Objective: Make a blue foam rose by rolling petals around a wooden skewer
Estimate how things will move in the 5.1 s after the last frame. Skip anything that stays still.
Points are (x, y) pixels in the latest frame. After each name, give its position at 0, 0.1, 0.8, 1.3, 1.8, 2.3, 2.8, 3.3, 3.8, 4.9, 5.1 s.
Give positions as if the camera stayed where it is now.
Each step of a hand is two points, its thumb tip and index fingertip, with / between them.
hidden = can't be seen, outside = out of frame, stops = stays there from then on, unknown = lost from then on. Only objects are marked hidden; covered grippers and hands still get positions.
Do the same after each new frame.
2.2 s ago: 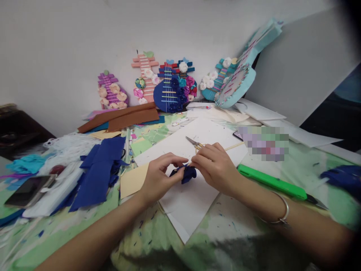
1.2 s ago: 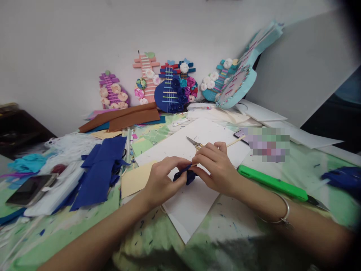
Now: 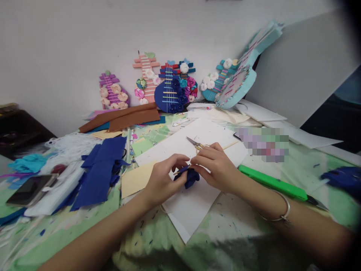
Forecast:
blue foam rose: (190, 177) (190, 178) (189, 183) (187, 183) (183, 179) (186, 182) (186, 180) (188, 179) (190, 179) (186, 177) (186, 173)
wooden skewer: (210, 156) (210, 157) (206, 161) (208, 161) (209, 160) (210, 160) (214, 158) (214, 159) (218, 158) (214, 159) (213, 158)
left hand: (185, 171)/(190, 162) (185, 171)/(189, 160) (185, 173)/(189, 160) (190, 171)/(187, 162) (186, 165)/(187, 160) (188, 168)/(190, 161) (187, 164)/(188, 163) (189, 168)/(187, 160) (189, 168)/(186, 163) (187, 169)/(184, 164) (186, 170)/(185, 163)

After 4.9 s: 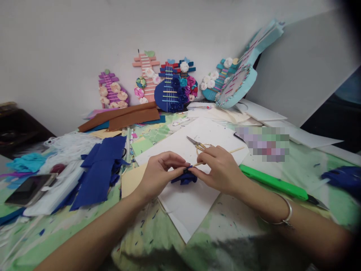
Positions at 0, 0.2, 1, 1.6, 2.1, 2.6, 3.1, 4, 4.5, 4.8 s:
blue foam rose: (186, 176) (186, 172) (184, 166) (186, 162) (187, 167) (185, 164) (191, 173) (187, 173) stops
wooden skewer: (215, 158) (214, 157) (215, 155) (218, 156) (218, 155) (183, 129) (196, 135) stops
left hand: (187, 169)/(184, 163) (186, 169)/(186, 163) (181, 169)/(186, 166) (183, 169)/(186, 167) (183, 170)/(189, 168) (180, 159)/(173, 152) (187, 164)/(180, 156) (186, 165)/(181, 155) stops
right hand: (192, 167)/(199, 166) (193, 166)/(198, 166) (192, 165)/(196, 166) (193, 163)/(197, 166) (192, 164)/(198, 167) (193, 162)/(189, 160) (190, 165)/(190, 166) (189, 165)/(192, 169) stops

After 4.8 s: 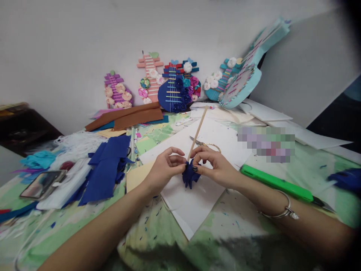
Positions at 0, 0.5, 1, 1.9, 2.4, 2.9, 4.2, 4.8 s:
wooden skewer: (197, 133) (196, 133) (193, 133) (181, 134) (180, 134) (178, 134) stops
left hand: (189, 167)/(183, 156) (189, 167)/(181, 157) (188, 166)/(180, 157) (183, 165)/(175, 157) (181, 166)/(173, 158) stops
right hand: (193, 167)/(194, 170) (194, 165)/(195, 169) (193, 164)/(194, 167) (199, 152)/(195, 159) (201, 151)/(196, 159) (201, 151)/(196, 160) (197, 158)/(198, 163) (197, 158)/(198, 163)

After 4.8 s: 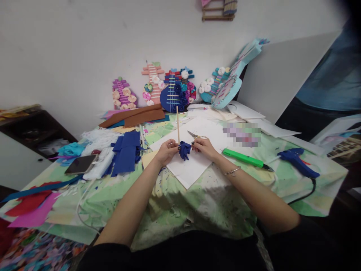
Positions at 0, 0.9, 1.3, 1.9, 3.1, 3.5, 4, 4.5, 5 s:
blue foam rose: (184, 150) (185, 150) (185, 150) (185, 151) (184, 150) (184, 150) (180, 151) (179, 155) (180, 154)
wooden skewer: (178, 126) (179, 127) (179, 127) (179, 127) (179, 127) (182, 127) (195, 136) (195, 140) (194, 139)
right hand: (193, 144)/(193, 148) (192, 144)/(193, 148) (193, 144)/(193, 148) (193, 144)/(193, 149) (192, 144)/(193, 148) (194, 137)/(189, 134) (191, 140)/(187, 143) (187, 145)/(190, 149) (188, 144)/(187, 148)

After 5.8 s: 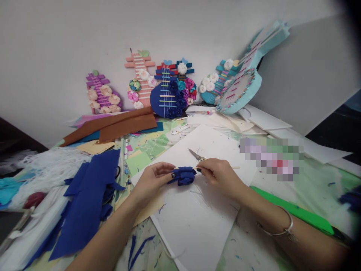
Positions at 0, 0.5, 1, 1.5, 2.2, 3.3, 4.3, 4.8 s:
blue foam rose: (184, 175) (180, 176) (186, 194) (190, 189) stops
wooden skewer: (217, 169) (214, 155) (191, 174) (195, 172) (195, 174) (194, 179) stops
left hand: (178, 175)/(176, 169) (174, 170)/(173, 167) (191, 179)/(190, 179) (192, 188)/(192, 176) (189, 185)/(189, 178) (195, 187)/(189, 184) (191, 183)/(186, 186) (191, 182)/(186, 184)
right hand: (202, 168)/(197, 173) (211, 162)/(209, 166) (187, 187)/(192, 183) (196, 181)/(196, 181) (195, 181)/(195, 181) (199, 180)/(197, 180) (196, 183)/(192, 174) (197, 183)/(193, 174)

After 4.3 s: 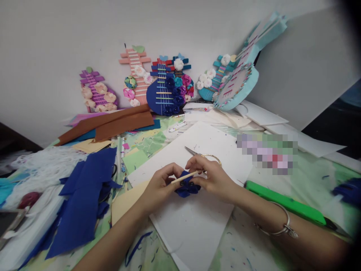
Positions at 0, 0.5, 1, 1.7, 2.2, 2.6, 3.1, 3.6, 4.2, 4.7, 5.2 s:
blue foam rose: (188, 185) (188, 184) (187, 183) (183, 183) (188, 191) (187, 194) (187, 195) (182, 196) (184, 195) (183, 189) (187, 187)
wooden skewer: (189, 175) (190, 174) (191, 174) (190, 178) (188, 178) (187, 182) (192, 181) (195, 188) (197, 187) (198, 185) (204, 180)
left hand: (187, 179)/(182, 182) (187, 178)/(182, 180) (185, 177)/(179, 180) (183, 177)/(180, 167) (183, 175)/(182, 173) (183, 178)/(182, 173) (184, 184)/(184, 172) (183, 180)/(181, 180) (185, 185)/(183, 173) (184, 179)/(177, 174) (178, 180)/(184, 183)
right hand: (193, 179)/(188, 170) (194, 179)/(189, 170) (193, 177)/(191, 174) (194, 175)/(189, 175) (196, 176)/(190, 178) (193, 177)/(188, 181) (195, 180)/(190, 180) (194, 182)/(190, 186) (194, 180)/(191, 184) (194, 180)/(191, 183) (196, 176)/(191, 178)

